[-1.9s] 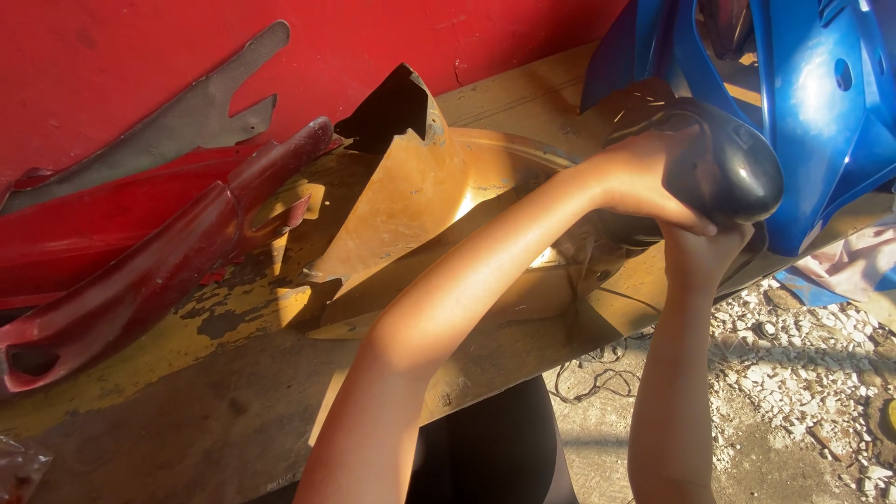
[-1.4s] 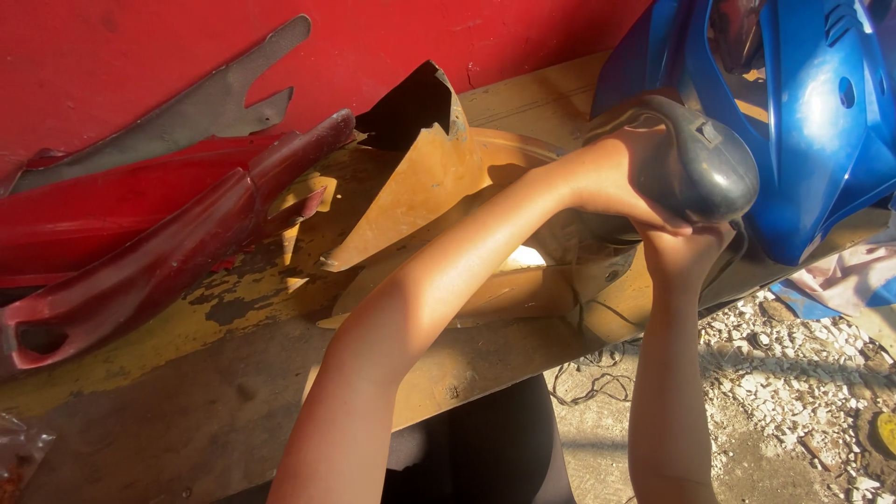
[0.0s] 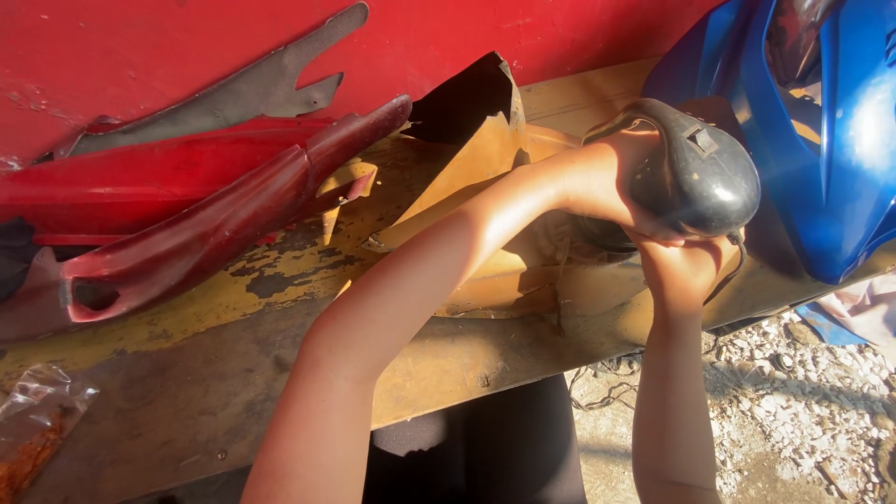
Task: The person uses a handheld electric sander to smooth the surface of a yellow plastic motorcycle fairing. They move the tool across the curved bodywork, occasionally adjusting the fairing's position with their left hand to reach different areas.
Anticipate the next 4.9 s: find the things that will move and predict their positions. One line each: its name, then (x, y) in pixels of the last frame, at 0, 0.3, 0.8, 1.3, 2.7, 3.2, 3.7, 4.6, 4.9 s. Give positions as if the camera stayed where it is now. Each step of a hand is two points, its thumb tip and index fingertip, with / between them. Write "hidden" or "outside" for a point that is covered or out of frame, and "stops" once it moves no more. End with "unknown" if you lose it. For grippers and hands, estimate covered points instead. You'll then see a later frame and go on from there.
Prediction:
black electric sander with fluffy pad: (686, 179) (649, 164) (643, 216) (594, 243) (495, 298) (462, 307) (419, 310) (367, 320) (369, 339)
left hand: (668, 245)/(701, 165) (644, 227)/(675, 142) (626, 275)/(657, 194) (609, 289)/(641, 228) (520, 342)/(529, 282) (487, 337)/(484, 284) (456, 329)/(442, 285) (409, 345)/(383, 297) (407, 355)/(379, 306)
right hand: (633, 206)/(669, 167) (622, 189)/(644, 153) (612, 235)/(631, 193) (592, 270)/(621, 247) (525, 238)/(530, 233) (470, 286)/(478, 283) (444, 290)/(436, 282) (385, 331)/(376, 300) (380, 353)/(371, 307)

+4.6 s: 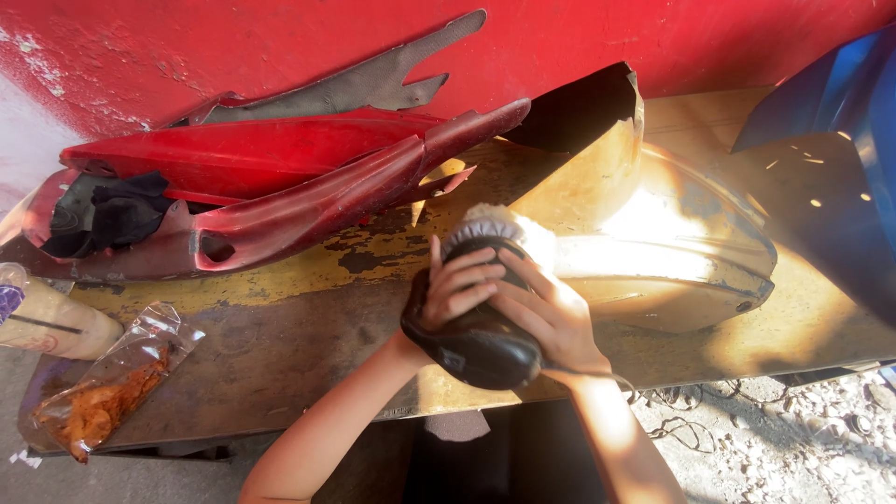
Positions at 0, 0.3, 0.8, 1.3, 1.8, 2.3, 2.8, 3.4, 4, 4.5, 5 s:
black electric sander with fluffy pad: (479, 311) (478, 329) (499, 336) (546, 332) (603, 325) (655, 310) (688, 298) (709, 298) (788, 293) (818, 297) (857, 285)
left hand: (512, 341)/(498, 291) (509, 351)/(490, 299) (519, 349)/(511, 300) (565, 356)/(563, 298) (619, 355)/(631, 285) (652, 361)/(687, 277) (680, 350)/(725, 270) (705, 340)/(739, 260) (768, 340)/(786, 282) (805, 347)/(833, 291) (846, 336)/(874, 259)
right hand: (494, 324)/(494, 293) (489, 345)/(488, 299) (507, 343)/(513, 302) (555, 334)/(565, 302) (609, 310)/(628, 290) (646, 293)/(653, 292) (656, 304)/(691, 281) (663, 333)/(732, 273) (721, 309)/(778, 272) (747, 311)/(815, 277) (767, 294)/(839, 266)

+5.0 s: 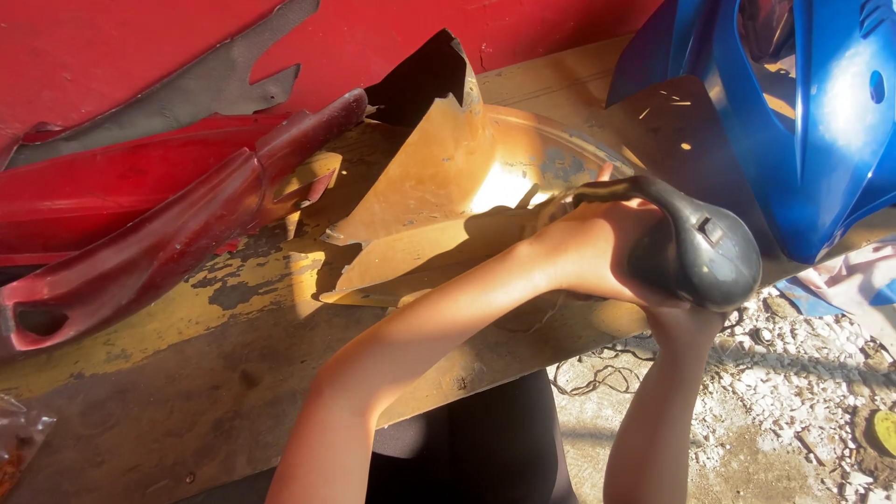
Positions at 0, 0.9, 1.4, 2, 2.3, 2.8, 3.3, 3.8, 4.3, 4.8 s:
black electric sander with fluffy pad: (689, 252) (721, 270) (669, 308) (596, 323) (579, 341) (529, 336) (471, 330) (427, 322) (399, 324) (368, 319)
left hand: (677, 309)/(694, 228) (702, 332)/(745, 266) (661, 355)/(702, 303) (585, 372)/(629, 325) (566, 390)/(607, 342) (520, 385)/(542, 334) (478, 372)/(491, 308) (431, 373)/(436, 295) (404, 378)/(403, 297) (377, 368)/(359, 286)
right hand: (626, 269)/(680, 232) (696, 276)/(734, 263) (674, 307)/(678, 280) (600, 306)/(624, 304) (589, 304)/(611, 302) (536, 314)/(567, 322) (453, 322)/(481, 305) (410, 288)/(418, 298) (384, 307)/(390, 306) (365, 309)/(382, 266)

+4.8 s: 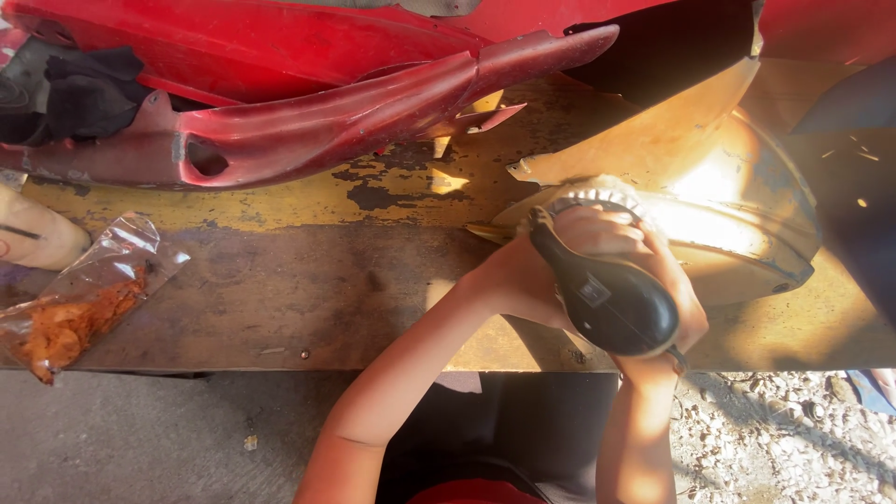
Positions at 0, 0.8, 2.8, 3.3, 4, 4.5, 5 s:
black electric sander with fluffy pad: (609, 280) (565, 290) hidden hidden (847, 193) (831, 136) (755, 122)
yellow plastic motorcycle fairing: (683, 168) (683, 168) (685, 206) (651, 219) stops
left hand: (599, 332)/(631, 246) (579, 316)/(582, 250) (754, 11)/(711, 49) (799, 76)/(789, 34) (858, 266)/outside (825, 202)/(848, 120) (749, 188)/(772, 112)
right hand: (598, 268)/(643, 231) (562, 309)/(587, 252) unknown

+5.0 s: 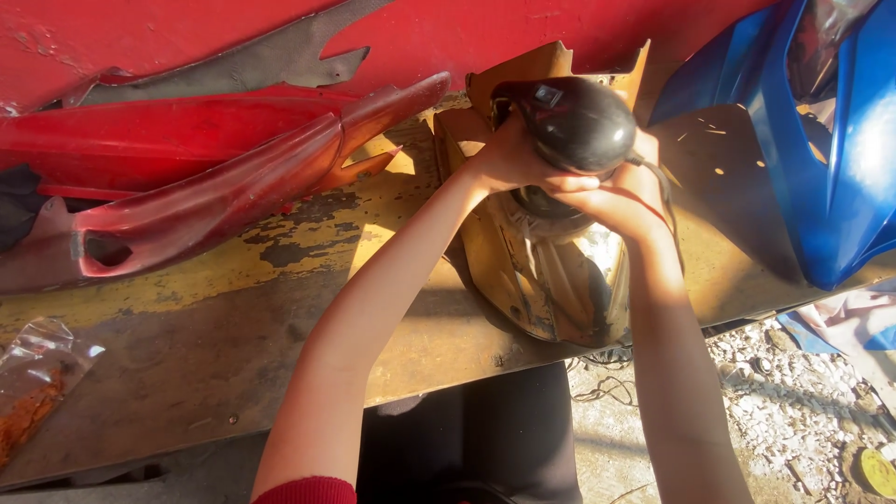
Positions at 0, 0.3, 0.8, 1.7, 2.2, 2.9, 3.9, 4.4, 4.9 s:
black electric sander with fluffy pad: (571, 137) (556, 157) (521, 157) (405, 209) (386, 246) (424, 268) (600, 298) (636, 326) (656, 329)
left hand: (584, 192)/(589, 125) (566, 203)/(570, 128) (536, 200)/(539, 136) (446, 240)/(433, 164) (417, 267)/(408, 199) (467, 309)/(437, 230) (603, 345)/(634, 276) (630, 367)/(677, 302) (646, 378)/(709, 318)
right hand: (563, 179)/(576, 136) (530, 193)/(547, 141) (506, 202)/(517, 150) (403, 239)/(384, 170) (399, 273)/(351, 211) (442, 306)/(400, 240) (561, 309)/(571, 264) (593, 312)/(616, 271) (651, 338)/(654, 302)

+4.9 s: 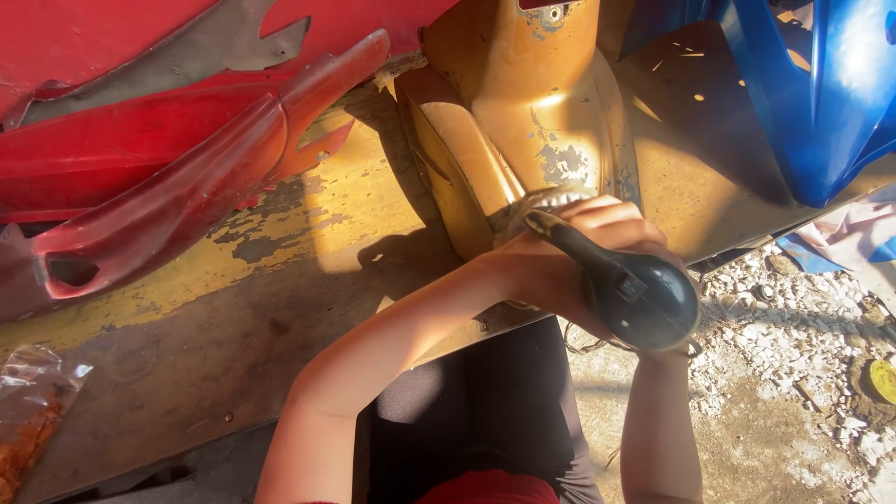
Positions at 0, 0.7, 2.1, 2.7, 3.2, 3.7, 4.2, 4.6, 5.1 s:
black electric sander with fluffy pad: (623, 283) (683, 319) (654, 298) (568, 262) (551, 253) (498, 263) (493, 271) (543, 297) (560, 318)
left hand: (618, 335)/(673, 263) (658, 379)/(714, 296) (549, 387)/(532, 304) (578, 329)/(575, 214) (554, 335)/(566, 215) (515, 338)/(513, 221) (516, 345)/(509, 230) (542, 365)/(547, 254) (556, 382)/(566, 275)
right hand: (619, 293)/(619, 255) (652, 336)/(709, 285) (628, 318)/(694, 275) (527, 290)/(582, 220) (529, 262)/(545, 214) (486, 246)/(492, 215) (477, 266)/(490, 218) (539, 272)/(537, 246) (546, 290)/(555, 272)

